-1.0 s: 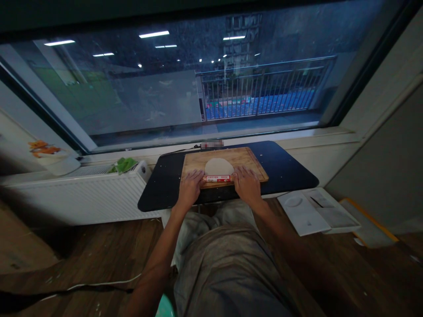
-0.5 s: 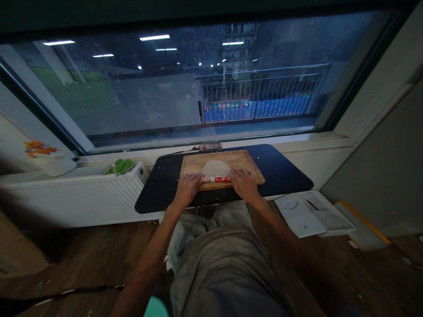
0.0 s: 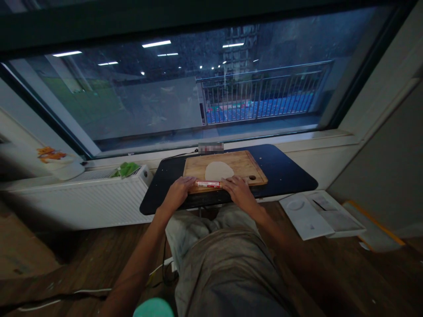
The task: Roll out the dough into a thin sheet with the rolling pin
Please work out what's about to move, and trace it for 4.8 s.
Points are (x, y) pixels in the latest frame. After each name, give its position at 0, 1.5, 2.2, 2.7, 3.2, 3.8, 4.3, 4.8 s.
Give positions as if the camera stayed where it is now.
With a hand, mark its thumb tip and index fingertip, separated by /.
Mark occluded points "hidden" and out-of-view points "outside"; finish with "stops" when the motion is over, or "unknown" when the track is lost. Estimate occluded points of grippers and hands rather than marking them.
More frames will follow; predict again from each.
wooden rolling pin with red and white label: (209, 184) (226, 163) (220, 163) (224, 164) (212, 175) stops
flat round piece of dough: (219, 172) (219, 171) (216, 174) (214, 175) (208, 172) stops
left hand: (186, 187)/(198, 179) (205, 168)/(205, 163) unknown
right hand: (224, 186)/(219, 180) (243, 175)/(241, 168) (237, 175)/(235, 168) (239, 174)/(237, 167) (227, 177)/(224, 173) (220, 166)/(220, 166) (223, 166)/(219, 165) (224, 168)/(222, 168)

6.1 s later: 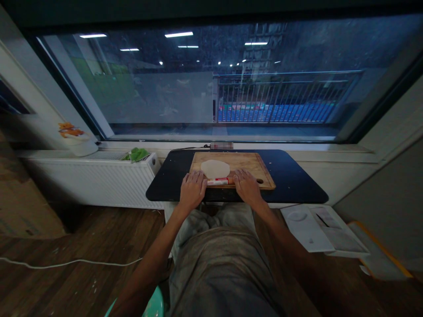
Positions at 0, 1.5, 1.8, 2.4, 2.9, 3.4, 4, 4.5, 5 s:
left hand: (205, 180)/(205, 173) (204, 169)/(203, 170) (204, 172)/(205, 170) (211, 178)/(206, 173) (212, 179)/(206, 174) (214, 180)/(206, 174) (214, 180)/(206, 174) (214, 180)/(207, 173) (207, 175)/(208, 173)
right hand: (235, 177)/(232, 171) (232, 167)/(231, 168) stops

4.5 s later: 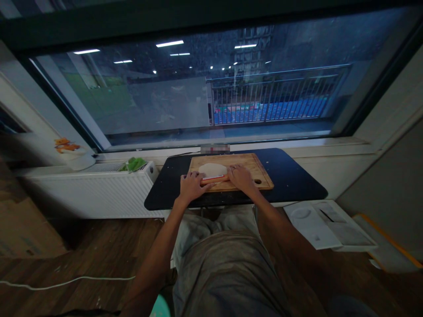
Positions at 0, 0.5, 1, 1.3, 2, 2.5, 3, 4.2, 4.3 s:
left hand: (212, 183)/(205, 177) (205, 179)/(205, 177) (206, 185)/(206, 179) (204, 185)/(207, 179) (207, 176)/(204, 174) (212, 183)/(205, 176) (213, 182)/(204, 177) (207, 182)/(205, 175) (206, 182)/(204, 178)
right hand: (228, 170)/(228, 171) (229, 171)/(229, 173) (231, 175)/(229, 175) (232, 175)/(229, 174) (229, 168)/(230, 170) (228, 168)/(229, 171) (228, 169)/(229, 171) (221, 178)/(219, 171) (222, 177)/(220, 171)

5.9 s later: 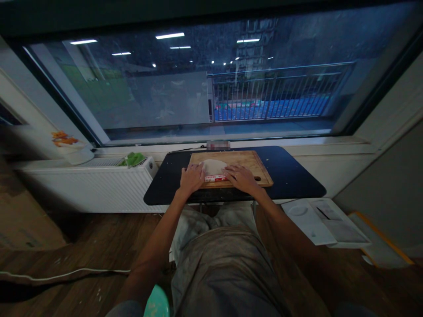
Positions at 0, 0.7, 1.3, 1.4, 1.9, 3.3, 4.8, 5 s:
right hand: (225, 174)/(221, 170) (224, 171)/(222, 170) (224, 168)/(224, 167) (224, 167)/(224, 168) (225, 170)/(225, 170) (224, 165)/(225, 167) (223, 160)/(225, 160) (224, 162)/(225, 162)

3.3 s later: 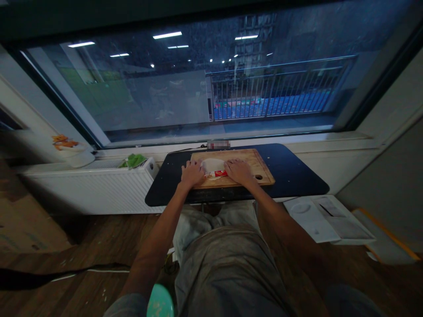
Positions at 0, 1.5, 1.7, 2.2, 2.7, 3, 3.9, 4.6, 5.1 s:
wooden rolling pin with red and white label: (216, 174) (215, 169) (214, 172) (215, 170) (212, 164) (213, 163) (215, 169) (217, 173) (216, 168)
left hand: (202, 167)/(201, 161) (200, 166)/(200, 161) (200, 167)/(199, 162) (200, 163)/(200, 160) (199, 157)/(199, 154) (200, 154)/(199, 152) (203, 166)/(203, 164) (207, 170)/(206, 172) (207, 163)/(208, 163)
right hand: (225, 164)/(226, 166) (224, 159)/(225, 159) (224, 161)/(225, 161) (224, 158)/(225, 159) (223, 147)/(225, 150) (223, 144)/(224, 147) (225, 161)/(224, 160) (225, 165)/(226, 165) (222, 156)/(221, 154)

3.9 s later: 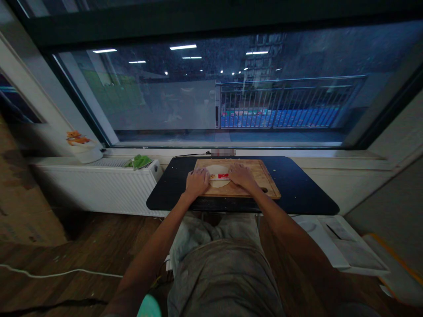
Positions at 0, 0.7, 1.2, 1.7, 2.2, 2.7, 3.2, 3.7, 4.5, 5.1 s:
left hand: (207, 173)/(208, 171) (211, 177)/(210, 179) (211, 170)/(212, 171) (213, 172)/(216, 170) (216, 177)/(216, 175) (215, 170)/(215, 169) (213, 170)/(213, 169) (215, 168)/(214, 165) (207, 170)/(205, 170) (206, 176)/(209, 174)
right hand: (229, 170)/(229, 169) (229, 173)/(230, 174) (227, 165)/(226, 162) (226, 166)/(225, 165) (229, 172)/(230, 172) (227, 167)/(228, 169) (226, 165)/(228, 164) (226, 172)/(224, 170) (228, 182)/(225, 174) (231, 174)/(230, 174)

